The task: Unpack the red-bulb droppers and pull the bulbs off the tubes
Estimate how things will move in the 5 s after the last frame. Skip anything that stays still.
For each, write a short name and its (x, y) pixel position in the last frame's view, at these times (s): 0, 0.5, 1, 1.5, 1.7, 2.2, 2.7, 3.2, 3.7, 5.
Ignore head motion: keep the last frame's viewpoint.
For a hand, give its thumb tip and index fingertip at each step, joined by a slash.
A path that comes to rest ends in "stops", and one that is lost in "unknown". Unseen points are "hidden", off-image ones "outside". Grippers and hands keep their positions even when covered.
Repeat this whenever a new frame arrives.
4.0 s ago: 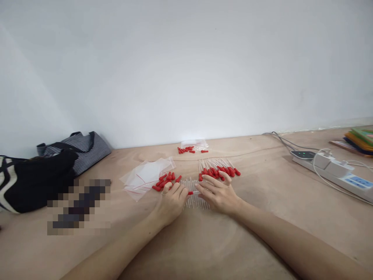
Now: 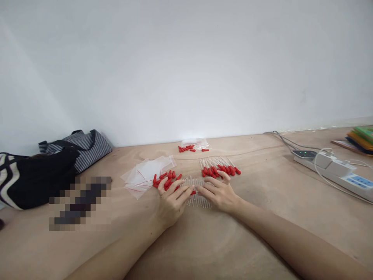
red dropper bulb: (193, 193) (192, 193) (159, 173) hidden hidden hidden hidden hidden hidden hidden
clear dropper tube: (199, 192) (199, 194) (217, 176) (215, 191) (215, 193) hidden hidden hidden hidden hidden
red dropper bulb: hidden hidden hidden (204, 173) (204, 173) (204, 173) (189, 186) (195, 189) (194, 193) hidden
clear dropper tube: hidden hidden hidden (202, 163) (202, 163) (203, 163) (196, 185) (200, 190) (201, 193) (216, 188)
left hand: (190, 194)/(196, 190) (188, 192)/(193, 195) (160, 173)/(161, 174) (171, 169)/(167, 171) (187, 168)/(185, 171) (205, 167)/(202, 171) (189, 185)/(187, 187) (190, 188)/(194, 190) (188, 191)/(194, 193) (197, 170)/(193, 175)
right hand: (202, 190)/(198, 190) (200, 192)/(201, 194) (219, 176)/(221, 184) (217, 182)/(218, 187) (216, 180)/(216, 186) (217, 178)/(216, 182) (203, 188)/(197, 182) (203, 189)/(199, 191) (202, 192)/(203, 196) (214, 181)/(214, 183)

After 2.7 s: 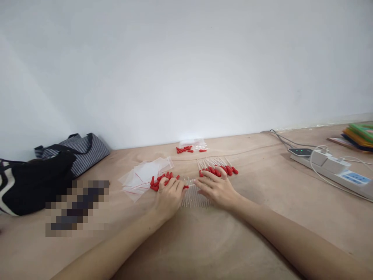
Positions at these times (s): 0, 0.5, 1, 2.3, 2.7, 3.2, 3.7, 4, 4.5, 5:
red dropper bulb: (186, 187) (192, 191) (191, 194) hidden hidden hidden hidden hidden hidden hidden
clear dropper tube: (194, 186) (197, 191) (198, 194) (214, 189) hidden hidden hidden hidden hidden hidden
red dropper bulb: hidden hidden (201, 174) (201, 174) (197, 172) (190, 193) (189, 194) (159, 175) (159, 176) hidden
clear dropper tube: hidden hidden (198, 165) (198, 165) (197, 163) (196, 192) (195, 193) (215, 175) (215, 191) hidden
left hand: (186, 187)/(184, 189) (188, 190)/(191, 191) (185, 192)/(191, 194) (195, 171)/(191, 176) (197, 169)/(193, 175) (188, 194)/(187, 195) (182, 193)/(192, 195) (159, 175)/(162, 173) (168, 176)/(165, 176) (185, 180)/(185, 181)
right hand: (200, 189)/(195, 183) (200, 190)/(197, 192) (200, 193)/(201, 197) (212, 181)/(212, 184) (213, 178)/(212, 182) (199, 191)/(193, 190) (198, 192)/(195, 197) (213, 174)/(214, 180) (217, 182)/(220, 188) (219, 173)/(220, 178)

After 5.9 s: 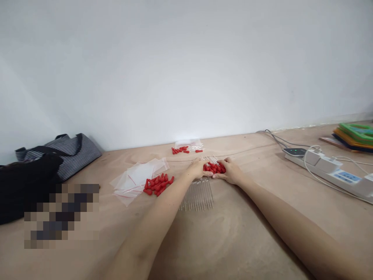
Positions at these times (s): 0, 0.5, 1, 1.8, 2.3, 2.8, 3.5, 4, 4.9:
row of clear tubes: (197, 195) (197, 194) (190, 190) (187, 188) stops
red dropper bulb: hidden hidden (225, 166) (229, 167) (190, 183) (187, 188) (188, 193) (177, 187) (157, 182)
clear dropper tube: hidden hidden hidden (226, 160) (197, 178) (193, 187) (194, 192) (196, 190) (189, 183)
left hand: (213, 175)/(210, 162) (196, 215)/(205, 198) (190, 224)/(203, 203) (183, 214)/(190, 210) (185, 188)/(187, 181) (186, 188)/(188, 186) (179, 193)/(188, 194) (172, 187)/(180, 186) (166, 179)/(161, 182)
right hand: (213, 176)/(216, 163) (210, 197)/(206, 172) (201, 208)/(191, 180) (225, 160)/(229, 163) (199, 176)/(204, 175) (196, 188)/(192, 185) (193, 191)/(197, 200) (196, 188)/(199, 199) (191, 179)/(191, 175)

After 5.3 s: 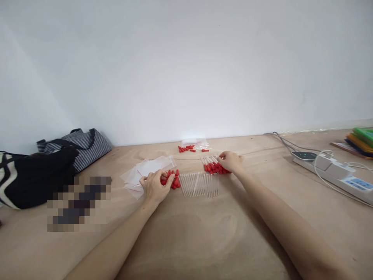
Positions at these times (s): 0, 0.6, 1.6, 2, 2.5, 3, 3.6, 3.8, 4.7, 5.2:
red dropper bulb: hidden (215, 164) (192, 188) (193, 191) (194, 192) (173, 176) (164, 177) hidden hidden hidden
clear dropper tube: hidden (211, 156) (199, 188) (199, 191) (200, 192) (210, 173) hidden hidden hidden hidden
red dropper bulb: hidden hidden hidden hidden hidden hidden hidden hidden (220, 166) (208, 174)
clear dropper tube: hidden hidden hidden hidden hidden hidden hidden hidden (217, 159) (202, 164)
left hand: (173, 175)/(167, 178) (178, 177)/(177, 178) (195, 190)/(196, 187) (186, 189)/(196, 191) (187, 189)/(193, 191) (171, 177)/(174, 174) (170, 174)/(167, 174) (173, 173)/(171, 174) (177, 177)/(176, 176) (195, 181)/(198, 179)
right hand: (217, 159)/(217, 160) (213, 160)/(214, 165) (203, 188)/(196, 189) (203, 190)/(200, 195) (202, 193)/(203, 197) (211, 169)/(208, 172) (200, 175)/(201, 171) (206, 169)/(207, 169) (217, 167)/(223, 170) (209, 171)/(212, 179)

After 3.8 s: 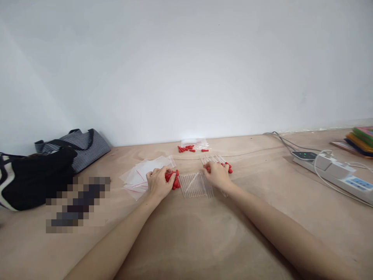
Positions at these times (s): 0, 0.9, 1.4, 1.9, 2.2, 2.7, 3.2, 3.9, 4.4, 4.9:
red dropper bulb: hidden (221, 166) (208, 174) (194, 191) (197, 193) (197, 195) (184, 183) (161, 173) hidden hidden
clear dropper tube: hidden (217, 159) (202, 164) (202, 191) (203, 194) (202, 195) (217, 176) (224, 188) stops
left hand: (173, 174)/(171, 174) (177, 178)/(176, 177) (195, 182)/(198, 179) (194, 190)/(197, 189) (197, 193)/(200, 191) (192, 194)/(198, 194) (181, 183)/(185, 182) (164, 175)/(162, 173) (175, 178)/(174, 178) (166, 176)/(165, 175)
right hand: (206, 169)/(207, 169) (218, 167)/(223, 170) (209, 171)/(212, 180) (211, 191)/(202, 190) (208, 192)/(199, 194) (206, 193)/(204, 197) (221, 175)/(221, 180) (224, 181)/(221, 186) (224, 172)/(220, 174) (216, 171)/(219, 172)

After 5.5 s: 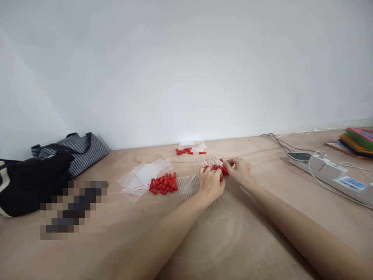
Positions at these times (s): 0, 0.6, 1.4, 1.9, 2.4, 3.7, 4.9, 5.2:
red dropper bulb: (224, 170) (196, 177) (192, 197) (193, 200) (167, 185) (153, 182) hidden hidden
clear dropper tube: (219, 161) (197, 164) (198, 196) (200, 199) (211, 187) (196, 186) hidden hidden
red-bulb dropper: hidden hidden hidden hidden hidden (216, 176) (193, 178) (190, 193)
left hand: (224, 181)/(221, 181) (198, 177)/(201, 183) (183, 196)/(189, 196) (182, 200)/(190, 200) (168, 187)/(174, 186) (157, 181)/(154, 182) (193, 185)/(195, 187) (188, 195)/(189, 195)
right hand: (225, 162)/(225, 167) (201, 186)/(201, 186) (198, 195)/(202, 198) (199, 198)/(203, 203) (209, 188)/(214, 198) (209, 165)/(212, 170) (194, 194)/(196, 197) (203, 195)/(199, 192)

